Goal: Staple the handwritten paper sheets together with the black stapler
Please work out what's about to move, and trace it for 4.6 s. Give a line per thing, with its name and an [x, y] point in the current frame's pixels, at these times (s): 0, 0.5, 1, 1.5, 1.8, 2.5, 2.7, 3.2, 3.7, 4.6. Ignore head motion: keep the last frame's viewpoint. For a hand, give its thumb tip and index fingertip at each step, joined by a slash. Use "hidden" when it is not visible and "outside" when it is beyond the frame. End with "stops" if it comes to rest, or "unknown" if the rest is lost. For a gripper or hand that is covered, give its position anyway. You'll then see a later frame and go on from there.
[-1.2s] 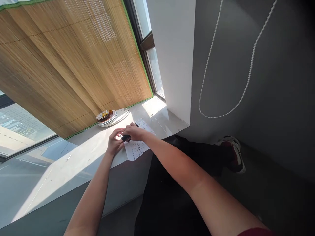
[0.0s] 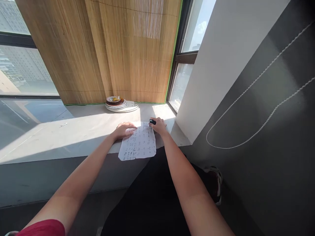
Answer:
black stapler: [154, 123] [152, 121] [152, 121] [152, 122] [151, 123] [150, 123] [152, 121] [149, 118] [145, 127] [138, 126]
left hand: [134, 133]/[137, 129] [135, 134]/[136, 130] [134, 133]/[137, 130] [134, 133]/[137, 130] [134, 133]/[137, 130] [134, 133]/[137, 130] [134, 133]/[136, 130] [133, 132]/[135, 127] [125, 127]/[129, 124] [114, 123]/[119, 118]
right hand: [150, 123]/[149, 119] [151, 122]/[147, 119] [152, 121]/[146, 119] [152, 122]/[146, 120] [151, 122]/[146, 120] [151, 124]/[146, 122] [154, 124]/[148, 118] [149, 119]/[148, 116] [145, 129]/[145, 125] [136, 121]/[138, 118]

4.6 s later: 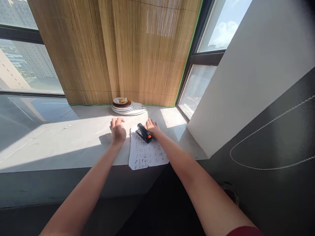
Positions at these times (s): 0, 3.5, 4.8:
black stapler: [144, 133] [144, 133] [150, 132]
left hand: [121, 127]/[126, 122] [137, 134]/[138, 134] [141, 136]/[137, 133]
right hand: [144, 125]/[146, 122] [158, 123]/[154, 119] [151, 126]/[153, 126]

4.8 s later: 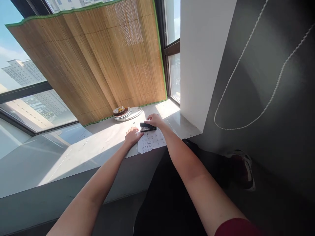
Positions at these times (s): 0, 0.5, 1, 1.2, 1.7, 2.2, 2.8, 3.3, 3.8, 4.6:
black stapler: [148, 127] [148, 127] [148, 127] [148, 127] [148, 127] [147, 127] [136, 125] [132, 129] [132, 126] [138, 122]
left hand: [143, 133]/[139, 132] [142, 133]/[139, 132] [143, 133]/[139, 132] [143, 133]/[140, 132] [143, 133]/[139, 132] [142, 133]/[139, 132] [134, 131]/[133, 132] [133, 131]/[130, 135] stops
right hand: [147, 122]/[148, 122] [154, 115]/[155, 117] [155, 121]/[158, 118] [156, 122]/[157, 119] [156, 122]/[156, 120] [148, 130]/[147, 126] [141, 123]/[135, 126] [132, 127]/[131, 130] [136, 124]/[131, 126] [144, 123]/[139, 122]

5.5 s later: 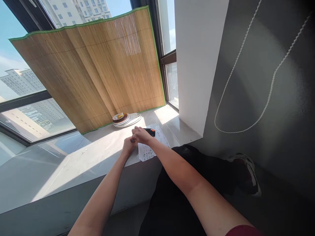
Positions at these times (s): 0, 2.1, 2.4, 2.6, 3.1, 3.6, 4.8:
left hand: [136, 141]/[134, 143] [132, 134]/[133, 131] [130, 137]/[134, 132] [130, 139]/[133, 138] [129, 140]/[131, 134] [130, 139]/[134, 137] [132, 138]/[134, 135]
right hand: [134, 138]/[135, 142] [151, 123]/[149, 124] [146, 126]/[146, 128] [147, 125]/[146, 128] [151, 125]/[149, 127] [150, 125]/[148, 128] [147, 135]/[144, 131]

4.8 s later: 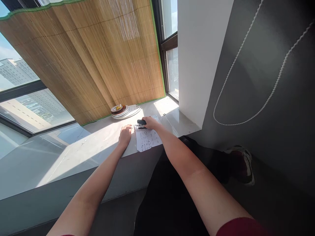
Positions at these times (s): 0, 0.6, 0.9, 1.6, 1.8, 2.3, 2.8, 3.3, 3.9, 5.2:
black stapler: [142, 124] [141, 126] [141, 126] [141, 126] [142, 125] [143, 126] [142, 126] [139, 128] [145, 120] [155, 118]
left hand: [130, 129]/[132, 126] [133, 129]/[136, 129] [134, 129]/[137, 129] [134, 129]/[136, 130] [133, 130]/[136, 129] [132, 130]/[135, 129] [134, 130]/[134, 129] [134, 130]/[134, 130] [135, 131]/[138, 130] [136, 134]/[141, 131]
right hand: [145, 127]/[143, 123] [145, 127]/[142, 125] [145, 127]/[142, 126] [145, 127]/[143, 125] [147, 126]/[144, 124] [146, 127]/[142, 125] [145, 128]/[141, 126] [141, 129]/[139, 128] [145, 122]/[141, 118] [155, 119]/[152, 118]

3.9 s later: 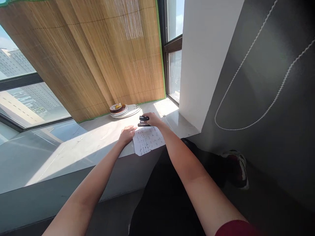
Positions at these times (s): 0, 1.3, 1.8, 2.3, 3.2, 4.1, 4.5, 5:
black stapler: [145, 121] [140, 123] [141, 123] [141, 122] [136, 126] [121, 130] stops
handwritten paper sheets: [148, 140] [147, 140] [147, 140] [148, 140] [150, 140] [161, 132] [135, 145] [134, 144]
left hand: [134, 131]/[137, 130] [135, 134]/[140, 131] [135, 134]/[139, 131] [135, 135]/[139, 131] [130, 132]/[134, 127] [123, 135]/[126, 133] [106, 143]/[109, 139] [103, 146]/[109, 142]
right hand: [144, 123]/[141, 118] [155, 120]/[152, 119] [156, 121]/[152, 119] [159, 120]/[152, 116] [147, 128]/[144, 123] [164, 118]/[163, 117] [135, 125]/[134, 125] [140, 126]/[136, 121]

